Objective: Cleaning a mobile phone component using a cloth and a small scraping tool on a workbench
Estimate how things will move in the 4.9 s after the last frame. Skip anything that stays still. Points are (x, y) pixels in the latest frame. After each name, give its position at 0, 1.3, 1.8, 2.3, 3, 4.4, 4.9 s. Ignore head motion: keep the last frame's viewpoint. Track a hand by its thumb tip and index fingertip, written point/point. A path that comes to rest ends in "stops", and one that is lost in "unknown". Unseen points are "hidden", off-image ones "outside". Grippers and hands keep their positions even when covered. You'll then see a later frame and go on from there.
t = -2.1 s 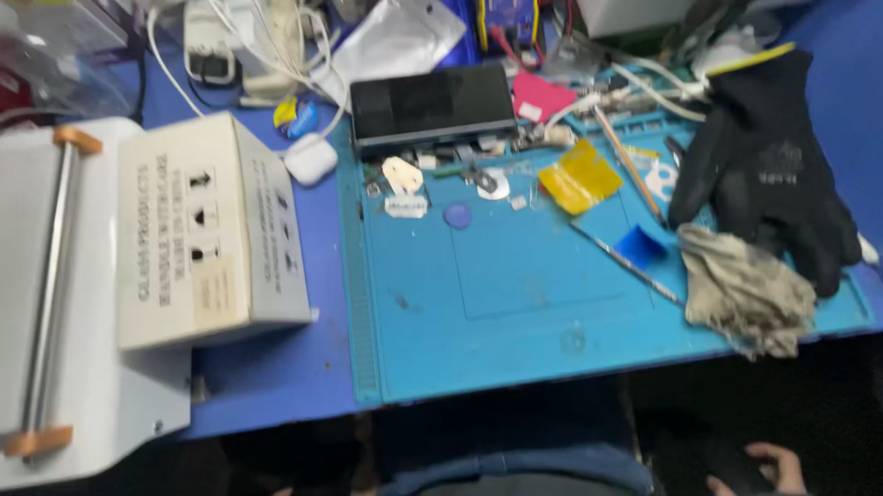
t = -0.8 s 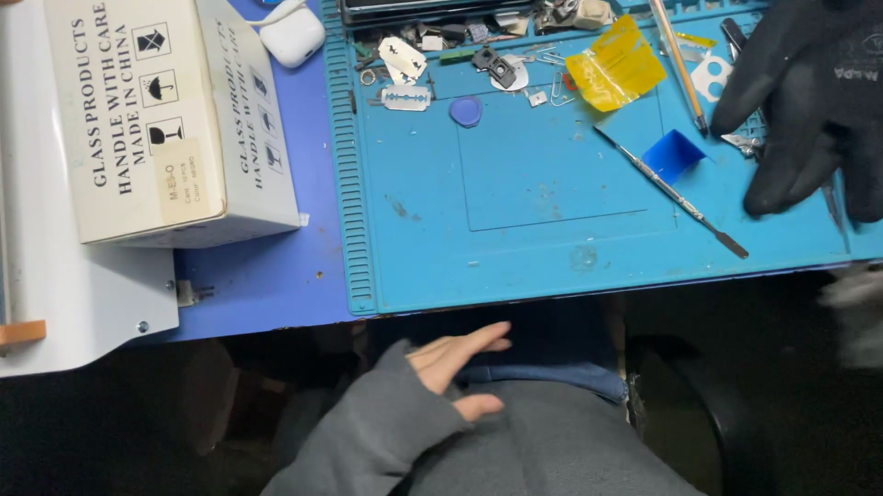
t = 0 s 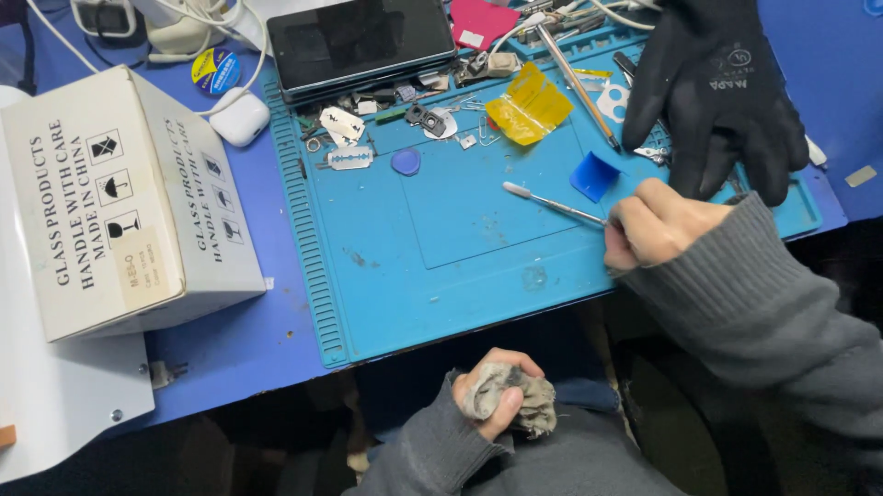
gray frayed cloth: (513, 397) (515, 390) (527, 397) (535, 394) (532, 393) stops
thin metal spatula: (579, 215) (612, 148) stops
black work glove: (720, 90) hidden hidden (743, 50) stops
copper-colored pen-shaped tool: (579, 85) (579, 85) (579, 85) (583, 74) (618, 142) (643, 109) (643, 109)
small blue plastic film: (595, 176) (595, 176) (595, 176) (595, 176) (595, 176) (593, 177) (654, 141)

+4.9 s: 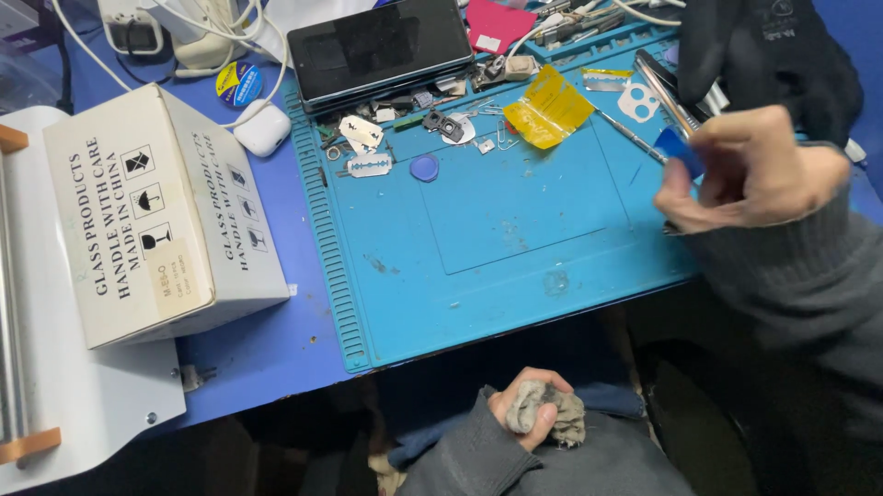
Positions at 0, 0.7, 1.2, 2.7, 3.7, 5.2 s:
gray frayed cloth: (548, 411) (538, 416) (537, 416) (561, 223) (670, 276) (628, 338)
small blue plastic film: (677, 152) (603, 67) stops
yellow plastic film: (548, 107) (548, 107) (537, 116) (668, 56) stops
left hand: (553, 408)/(562, 381) (545, 415)/(555, 389) (543, 418)/(552, 389) (536, 351)/(538, 297) (526, 344)/(525, 307) (436, 410)/(452, 385)
right hand: (672, 153)/(704, 124) (645, 50)/(655, 12) (560, 99)/(593, 80) (538, 286)/(551, 177) (705, 297)/(642, 269) (664, 326)/(668, 308)

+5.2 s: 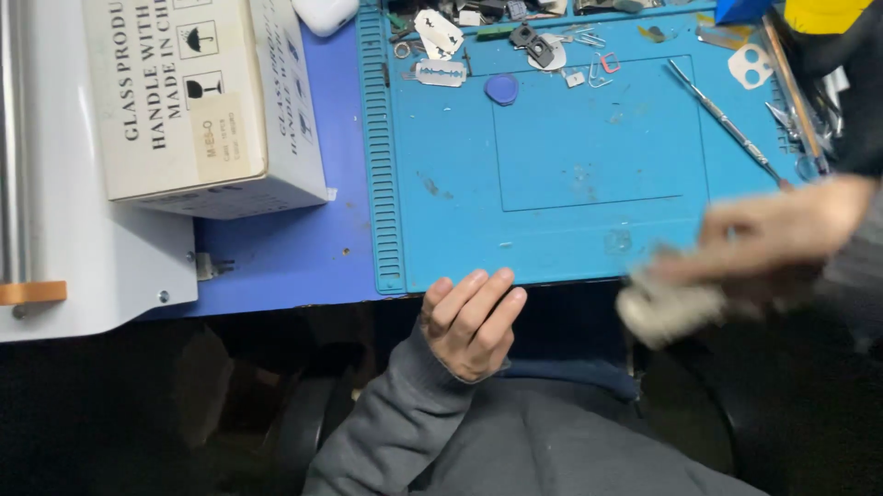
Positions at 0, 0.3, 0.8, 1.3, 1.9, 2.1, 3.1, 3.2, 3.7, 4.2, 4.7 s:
gray frayed cloth: (669, 303) (494, 157) (451, 140) (435, 102) (431, 128) (727, 430) (811, 192) (697, 182) (748, 139) (805, 90) (805, 90)
white cardboard box: (204, 96) (204, 96) (204, 96) (204, 96) (204, 96) (204, 96) (204, 96) (204, 96) (204, 96) (204, 96) (325, 75)
left hand: (502, 313)/(525, 294) (500, 321)/(510, 309) (452, 303)/(443, 293) (446, 305)/(431, 300) (437, 302)/(451, 280) (444, 299)/(459, 280) (471, 296)/(477, 285) (470, 295)/(479, 284) (475, 308)/(487, 288) (393, 290)/(416, 238) (393, 29)/outside
right hand: (711, 299)/(720, 282) (494, 148)/(549, 167) (447, 145)/(492, 169) (421, 87)/(473, 140) (414, 123)/(480, 161) (427, 166)/(476, 176) (836, 195)/(797, 272) (782, 218)/(692, 189) (721, 248)/(747, 238) (746, 179)/(765, 123) (724, 173)/(723, 151)

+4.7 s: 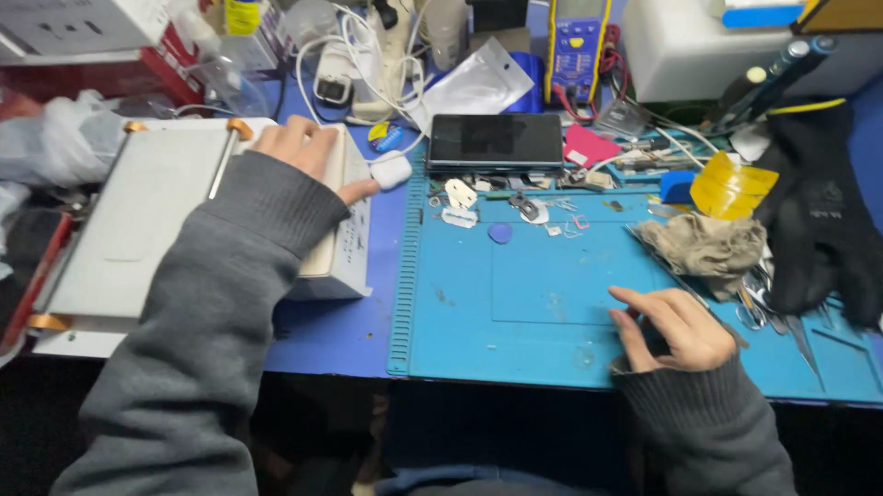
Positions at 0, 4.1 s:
white cardboard box: (328, 214) (294, 206)
left hand: (377, 187)/(330, 135) (145, 145)/(159, 131)
right hand: (620, 304)/(615, 287) (557, 277)/(534, 242)

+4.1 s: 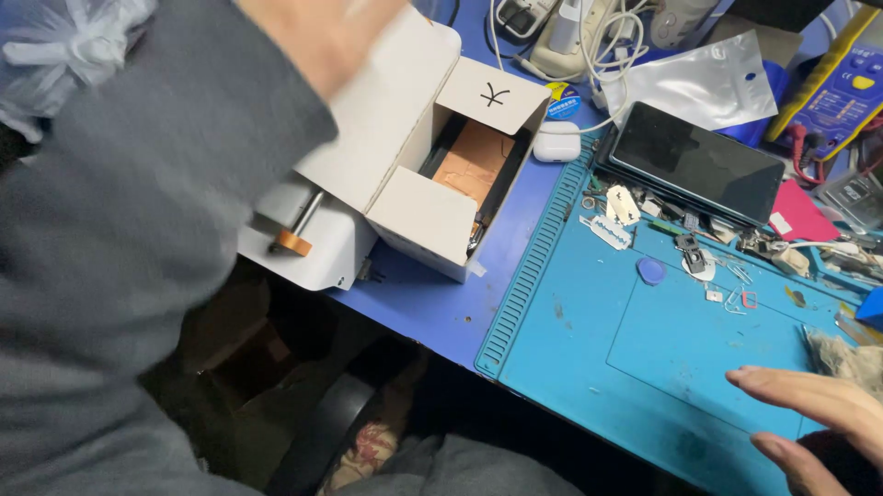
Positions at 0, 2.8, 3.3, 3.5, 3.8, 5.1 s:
white cardboard box: (448, 165) (474, 162) (467, 184) (476, 192) (499, 191) (531, 189)
phone screen with copper backing: hidden hidden hidden hidden (819, 463) (796, 437)
left hand: (386, 59)/(405, 49) (401, 195)/(417, 193) (395, 174)/(386, 48) (391, 167)/(386, 40) (498, 229)/(475, 142) (707, 441)/(719, 347)

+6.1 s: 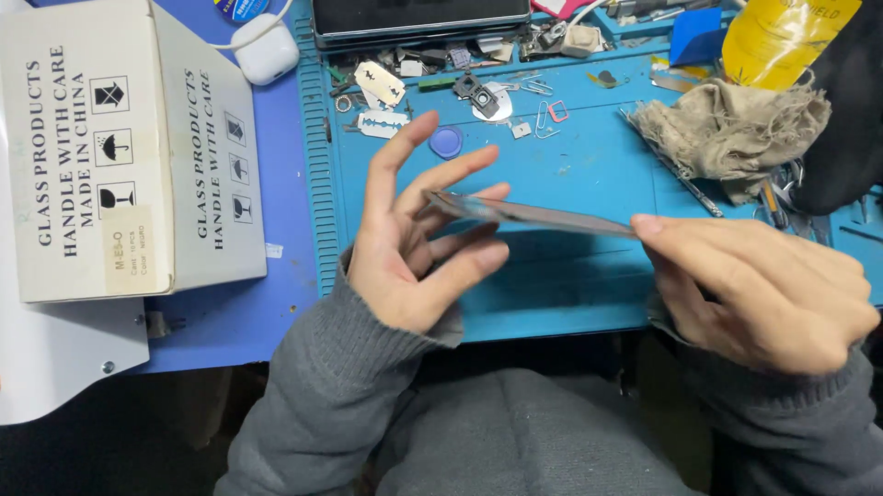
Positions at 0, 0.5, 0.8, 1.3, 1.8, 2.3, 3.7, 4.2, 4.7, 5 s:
phone screen with copper backing: (538, 216) (536, 247) (522, 247) (525, 250) (523, 248) (529, 248) (507, 231) (507, 231) (507, 231) (477, 234)
left hand: (500, 255)/(433, 123) (479, 281)/(440, 163) (475, 277)/(446, 203) (490, 287)/(465, 212) (493, 296)/(467, 216) (495, 297)/(470, 202) (452, 287)/(444, 186) (435, 278)/(421, 185) (449, 281)/(415, 166) (369, 240)/(386, 169)
right hand: (662, 242)/(643, 227) (617, 310)/(598, 279) (652, 279)/(655, 258) (581, 296)/(570, 272) (600, 280)/(594, 268) (712, 203)/(736, 193) unknown

